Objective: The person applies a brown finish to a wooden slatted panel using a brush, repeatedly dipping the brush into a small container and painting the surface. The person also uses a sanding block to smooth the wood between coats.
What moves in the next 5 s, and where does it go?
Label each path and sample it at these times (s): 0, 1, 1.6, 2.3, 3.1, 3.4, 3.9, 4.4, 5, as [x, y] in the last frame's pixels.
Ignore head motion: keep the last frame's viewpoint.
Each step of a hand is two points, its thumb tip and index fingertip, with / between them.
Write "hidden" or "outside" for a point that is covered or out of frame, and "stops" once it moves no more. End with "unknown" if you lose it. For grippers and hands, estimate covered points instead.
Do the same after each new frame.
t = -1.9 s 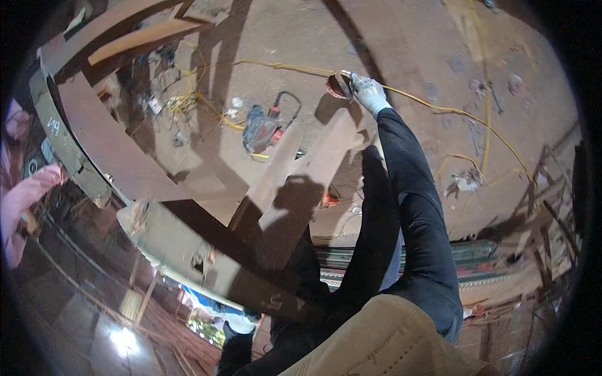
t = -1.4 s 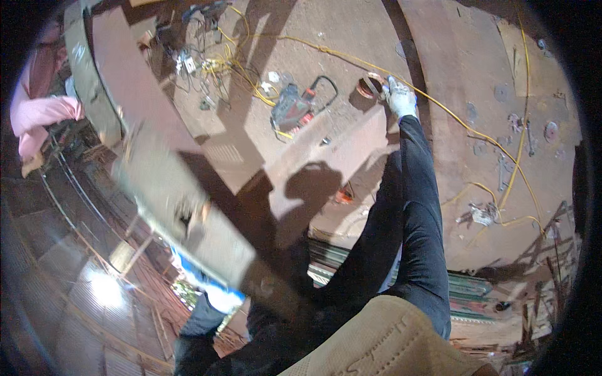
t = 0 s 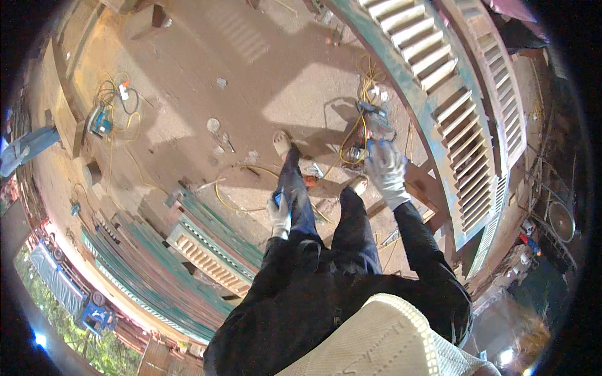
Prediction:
blue-gray electric sander: [376, 122] [376, 122] [376, 109] [348, 104] [162, 45] outside outside outside outside
left hand: [280, 195]/[277, 191] [293, 167]/[283, 156] [286, 133]/[275, 120] [275, 120]/[274, 112] [148, 30]/[150, 34] outside unknown
right hand: [368, 157]/[374, 140] [357, 134]/[362, 118] [370, 104]/[369, 107] [343, 123]/[339, 128] [185, 58]/[204, 50] outside outside outside outside

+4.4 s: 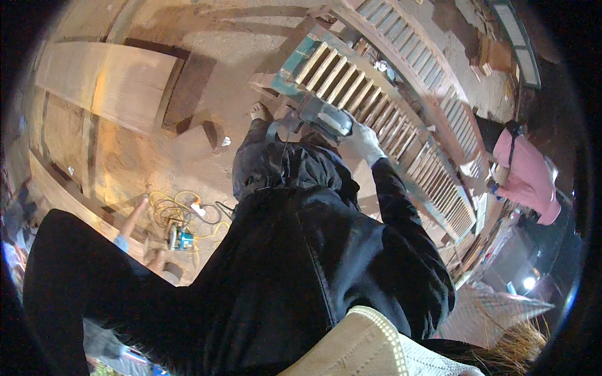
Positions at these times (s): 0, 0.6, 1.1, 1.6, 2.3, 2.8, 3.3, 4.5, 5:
blue-gray electric sander: [325, 118] [340, 128] [334, 130] [324, 124] [321, 118] [310, 114] [284, 98] [321, 127] [376, 168]
left hand: [60, 94]/[55, 62] [354, 117]/[349, 114] [347, 125]/[342, 122] [332, 108]/[326, 105] [320, 97]/[314, 94] [308, 92]/[303, 93] [280, 74]/[276, 76] [319, 104]/[314, 106] [374, 149]/[371, 147]
right hand: [338, 140]/[346, 113] [350, 144]/[351, 135] [342, 148]/[351, 125] [333, 134]/[337, 115] [325, 135]/[332, 118] [315, 131]/[322, 105] [288, 110]/[299, 90] [336, 142]/[339, 131] [380, 181]/[388, 160]

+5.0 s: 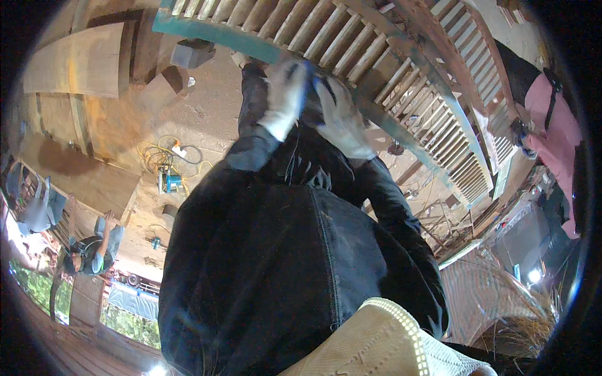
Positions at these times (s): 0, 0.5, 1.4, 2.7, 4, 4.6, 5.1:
blue-gray electric sander: [309, 94] [323, 89] [186, 42] [349, 111] [242, 61] [166, 34] [178, 44]
left hand: [301, 67]/[302, 65] [330, 82]/[330, 78] [175, 25]/[187, 26] [351, 98]/[350, 94] [233, 50]/[243, 45] [163, 17]/[172, 17] [173, 21]/[177, 21]
right hand: [313, 113]/[322, 81] [340, 115]/[343, 88] [197, 55]/[190, 30] [342, 123]/[356, 98] [258, 80]/[249, 53] [161, 54]/[164, 21] [172, 80]/[202, 46]

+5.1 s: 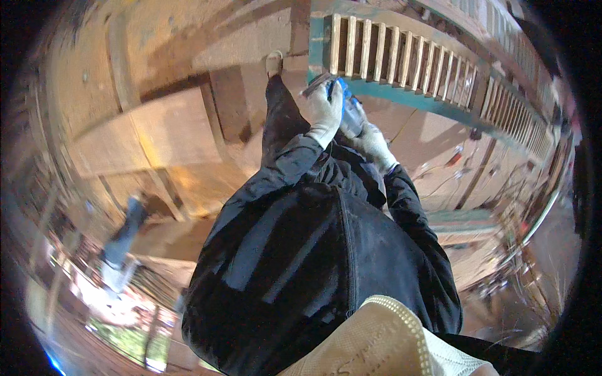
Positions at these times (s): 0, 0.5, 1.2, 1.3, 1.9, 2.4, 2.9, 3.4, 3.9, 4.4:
blue-gray electric sander: [342, 103] [315, 21] [312, 36] [311, 43] [312, 99] [313, 106] [302, 57] [314, 84] [312, 14] [316, 101]
left hand: [338, 83]/[333, 81] outside [330, 6]/[326, 12] [326, 16]/[318, 18] [324, 79]/[318, 77] [330, 85]/[324, 83] [318, 29]/[313, 32] [330, 64]/[325, 60] outside [327, 79]/[321, 79]
right hand: [344, 137]/[358, 101] [297, 40]/[338, 32] [296, 67]/[330, 52] [295, 70]/[330, 55] [292, 131]/[327, 110] [295, 138]/[326, 117] [289, 85]/[328, 67] [294, 120]/[326, 101] [301, 40]/[334, 29] [303, 135]/[332, 112]

